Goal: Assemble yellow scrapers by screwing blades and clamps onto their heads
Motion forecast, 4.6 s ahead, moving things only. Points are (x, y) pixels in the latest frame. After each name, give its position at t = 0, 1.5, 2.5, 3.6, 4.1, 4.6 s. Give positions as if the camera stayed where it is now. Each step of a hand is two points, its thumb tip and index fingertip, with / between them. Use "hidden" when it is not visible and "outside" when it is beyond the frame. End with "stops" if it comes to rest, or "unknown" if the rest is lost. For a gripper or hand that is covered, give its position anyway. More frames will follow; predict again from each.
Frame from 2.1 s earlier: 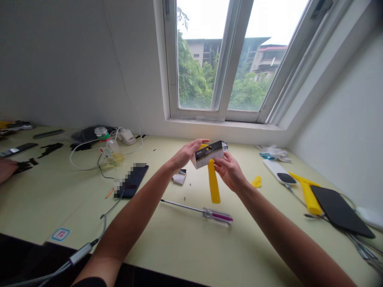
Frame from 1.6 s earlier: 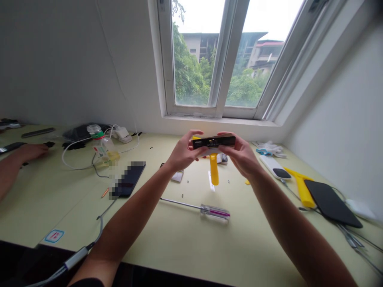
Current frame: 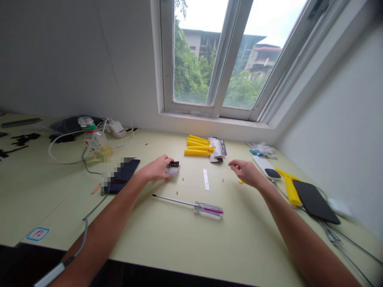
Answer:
yellow scraper handle: (291, 187) (291, 187) (270, 154) (185, 171) (189, 174) (195, 177)
metal scraper blade: (206, 179) (206, 179) (206, 179) (209, 183) (210, 183) (225, 158)
left hand: (168, 177)/(174, 166) (172, 170)/(173, 152) (183, 167)/(184, 160) (191, 172)/(191, 170) (188, 171)/(192, 172) (196, 180)/(194, 176)
right hand: (232, 167)/(228, 167) (242, 174)/(239, 176) (268, 161)/(270, 153) (207, 188)/(207, 174) (209, 185)/(210, 171) (221, 157)/(220, 150)

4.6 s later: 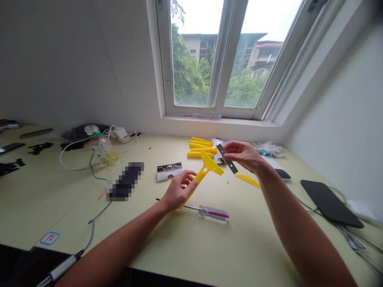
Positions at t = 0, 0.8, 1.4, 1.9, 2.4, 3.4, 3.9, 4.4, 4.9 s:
yellow scraper handle: (198, 179) (199, 184) (196, 194) (195, 194) (191, 187) stops
metal scraper blade: (227, 159) (216, 164) (212, 169) (211, 171) (204, 165) (204, 166) (204, 167) hidden hidden
yellow clamp plate: (248, 181) (248, 181) hidden hidden (249, 180) (206, 157) (201, 159) (199, 162) (199, 165)
left hand: (199, 181)/(197, 177) (204, 189)/(203, 181) (204, 194)/(202, 192) (204, 193)/(201, 193) (199, 185)/(197, 184) stops
right hand: (223, 157)/(223, 150) (211, 163)/(207, 154) (209, 167)/(204, 158) (209, 170)/(203, 158) (247, 181)/(243, 175) (207, 157)/(207, 155) (204, 155)/(206, 155) (203, 156)/(203, 157) (203, 161)/(201, 161)

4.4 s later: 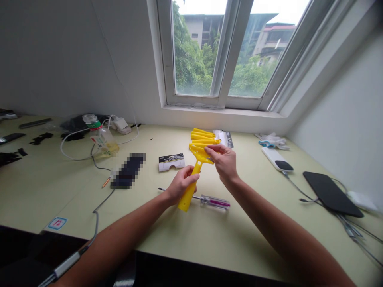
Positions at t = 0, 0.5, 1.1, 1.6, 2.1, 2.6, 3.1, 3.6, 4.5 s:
yellow scraper handle: (193, 179) (194, 180) (195, 180) (195, 180) (190, 193) stops
yellow clamp plate: (202, 152) (202, 156) (205, 154) (204, 156) (200, 165) (202, 163) (201, 161) stops
right hand: (206, 147)/(206, 148) (205, 153)/(204, 152) (207, 153)/(206, 153) (207, 154)/(206, 154) (198, 162)/(198, 162) (197, 161)/(200, 163) stops

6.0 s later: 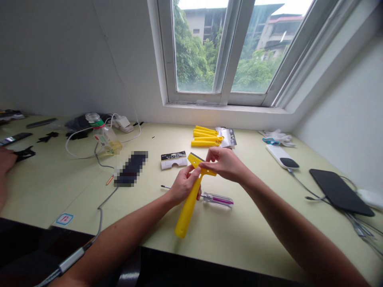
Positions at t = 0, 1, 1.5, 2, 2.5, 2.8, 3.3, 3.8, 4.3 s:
yellow scraper handle: (193, 194) (188, 185) (175, 170) (180, 176) (181, 177) (181, 177) (183, 181) (185, 182) (186, 188)
metal scraper blade: (203, 161) (201, 159) (178, 143) (187, 148) (188, 149) (190, 150) (194, 154) (197, 156) (204, 164)
yellow clamp plate: (202, 165) (200, 163) (177, 147) (186, 152) (187, 153) (188, 154) (192, 158) (195, 160) (201, 167)
left hand: (200, 168)/(203, 171) (201, 166)/(199, 171) (180, 149)/(179, 152) (190, 154)/(187, 157) (190, 155)/(187, 157) (191, 156)/(188, 158) (194, 159)/(192, 162) (197, 161)/(195, 164) (204, 169)/(203, 171)
right hand: (200, 164)/(208, 165) (203, 156)/(203, 161) (208, 164)/(205, 165) (195, 170)/(194, 174) (205, 167)/(204, 168) (235, 167)/(234, 168) (234, 171)/(230, 169) (235, 171)/(233, 170) (220, 163)/(216, 163)

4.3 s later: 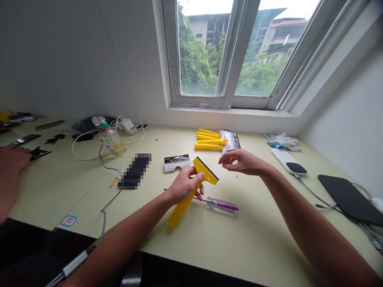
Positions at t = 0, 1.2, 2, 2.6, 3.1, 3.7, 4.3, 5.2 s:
yellow scraper handle: (190, 192) (189, 194) (190, 186) (185, 184) (176, 173) (183, 182) (185, 186) (176, 175)
metal scraper blade: (208, 168) (215, 178) (218, 178) (213, 174) (185, 145) (192, 152) (196, 154) (178, 147)
yellow clamp plate: (205, 171) (209, 178) (213, 177) (208, 175) (185, 149) (191, 157) (195, 159) (178, 151)
screwdriver with clear purple handle: (208, 202) (208, 202) (208, 202) (208, 202) (208, 202) (208, 202) (208, 202) (250, 154)
small metal screw: hidden hidden hidden hidden (195, 175) (201, 160) (203, 161) (185, 151)
left hand: (208, 173)/(207, 175) (212, 179)/(208, 184) (208, 190)/(213, 184) (196, 179)/(208, 174) (187, 155)/(187, 149) (198, 162)/(196, 161) (201, 165)/(195, 162) (185, 154)/(178, 154)
right hand: (224, 167)/(220, 167) (202, 173)/(197, 167) (208, 169)/(204, 158) (207, 162)/(202, 153) (198, 175)/(196, 179) (203, 161)/(202, 162) (204, 160)/(208, 156) (264, 155)/(258, 152)

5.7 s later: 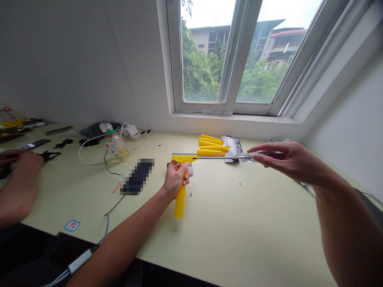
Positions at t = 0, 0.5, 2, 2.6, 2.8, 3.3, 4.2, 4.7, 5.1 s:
screwdriver with clear purple handle: (241, 157) hidden (230, 152) (230, 152) (230, 154) (231, 152) (231, 155) stops

